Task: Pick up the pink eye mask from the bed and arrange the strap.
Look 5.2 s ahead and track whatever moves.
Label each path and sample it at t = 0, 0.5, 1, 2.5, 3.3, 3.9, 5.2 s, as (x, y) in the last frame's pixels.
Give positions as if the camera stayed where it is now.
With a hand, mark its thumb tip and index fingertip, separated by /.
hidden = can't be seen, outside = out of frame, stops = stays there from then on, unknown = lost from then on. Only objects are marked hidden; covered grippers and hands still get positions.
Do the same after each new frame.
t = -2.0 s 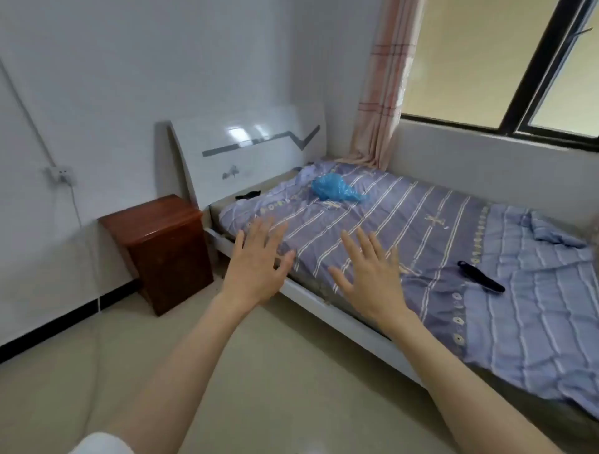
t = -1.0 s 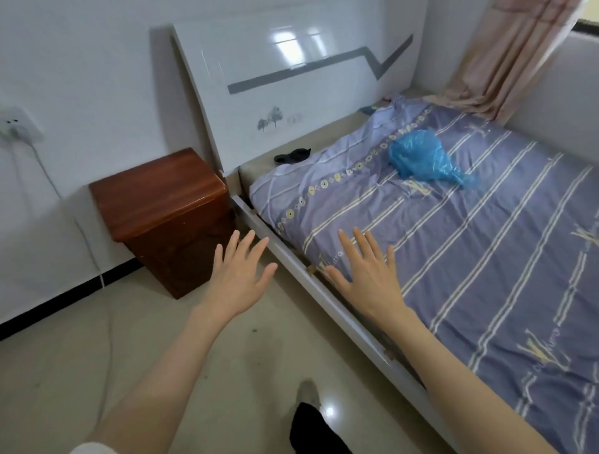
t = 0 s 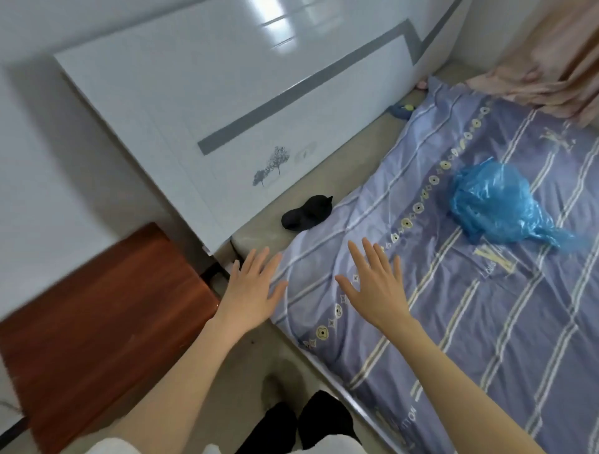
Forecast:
pink eye mask with black back and strap: (307, 213) (307, 213) (309, 211) (267, 203) (353, 163) (332, 188) (232, 250)
left hand: (284, 279)/(277, 250) (300, 234)/(301, 222) (300, 228)/(301, 225) (241, 185)/(227, 155) (276, 193)/(266, 213) (297, 183)/(305, 147) (197, 211)/(203, 204)
right hand: (337, 272)/(352, 239) (336, 234)/(345, 220) (334, 239)/(342, 231) (273, 197)/(279, 209) (362, 161)/(360, 150) (341, 187)/(335, 183) (229, 239)/(234, 245)

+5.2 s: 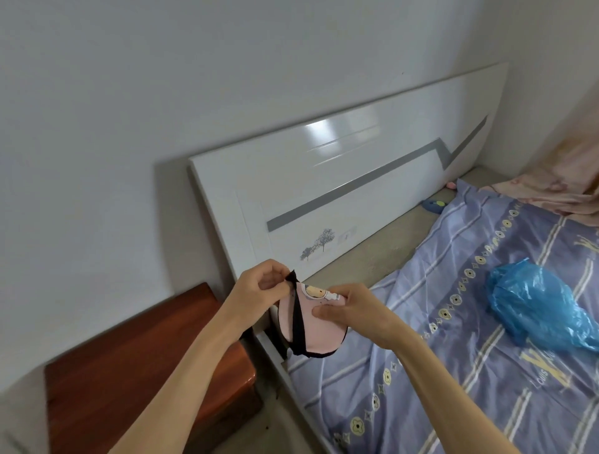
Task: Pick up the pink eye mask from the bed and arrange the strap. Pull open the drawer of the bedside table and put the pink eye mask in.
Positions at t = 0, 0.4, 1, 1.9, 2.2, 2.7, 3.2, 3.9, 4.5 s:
pink eye mask with black back and strap: (311, 319) (278, 307) (265, 328) (236, 453) (217, 442) (223, 447) outside outside outside
wooden drawer with red-brown front: hidden hidden hidden (183, 442) (183, 442) (185, 444) outside outside outside
left hand: (291, 282)/(297, 278) (253, 284)/(261, 285) (250, 312)/(253, 311) outside outside outside outside outside outside
right hand: (312, 309)/(316, 315) (298, 304)/(293, 301) (283, 328)/(281, 325) (254, 433)/(261, 398) (245, 418)/(246, 380) (251, 419)/(250, 384) outside/(262, 436) outside outside

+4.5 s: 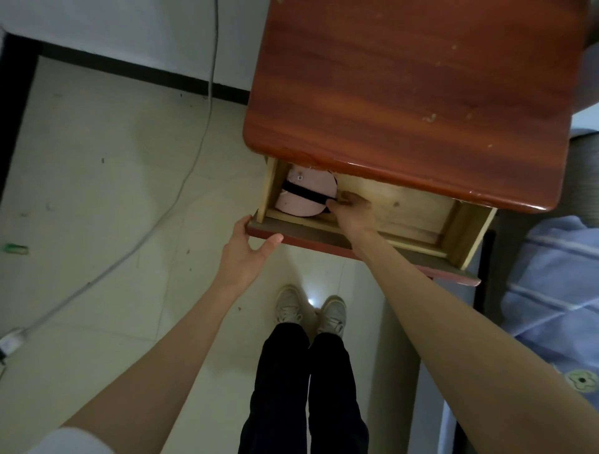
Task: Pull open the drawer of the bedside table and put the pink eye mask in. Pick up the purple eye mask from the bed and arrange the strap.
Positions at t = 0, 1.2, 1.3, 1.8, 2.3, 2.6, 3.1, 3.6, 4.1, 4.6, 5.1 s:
wooden drawer with red-brown front: (361, 234) (376, 241) stops

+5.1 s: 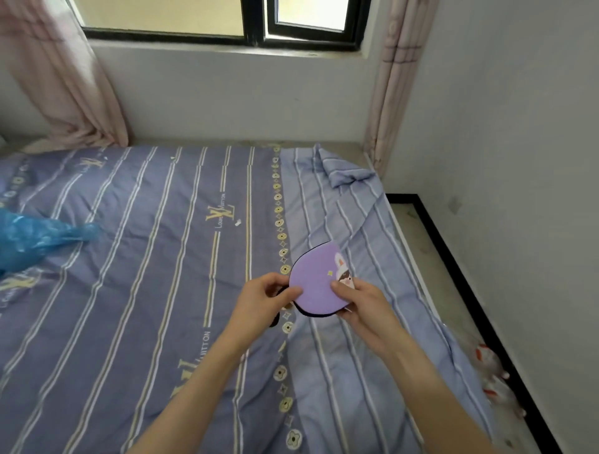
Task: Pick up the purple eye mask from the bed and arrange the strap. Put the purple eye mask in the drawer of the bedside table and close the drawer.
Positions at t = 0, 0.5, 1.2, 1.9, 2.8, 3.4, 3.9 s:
purple eye mask with black back and strap: (320, 280) (350, 270) (214, 350) hidden hidden outside outside
left hand: (300, 285)/(298, 290) (267, 252)/(266, 284) (184, 319)/(187, 302) unknown
right hand: (329, 281)/(326, 281) (357, 272)/(354, 266) (225, 331)/(241, 337) unknown

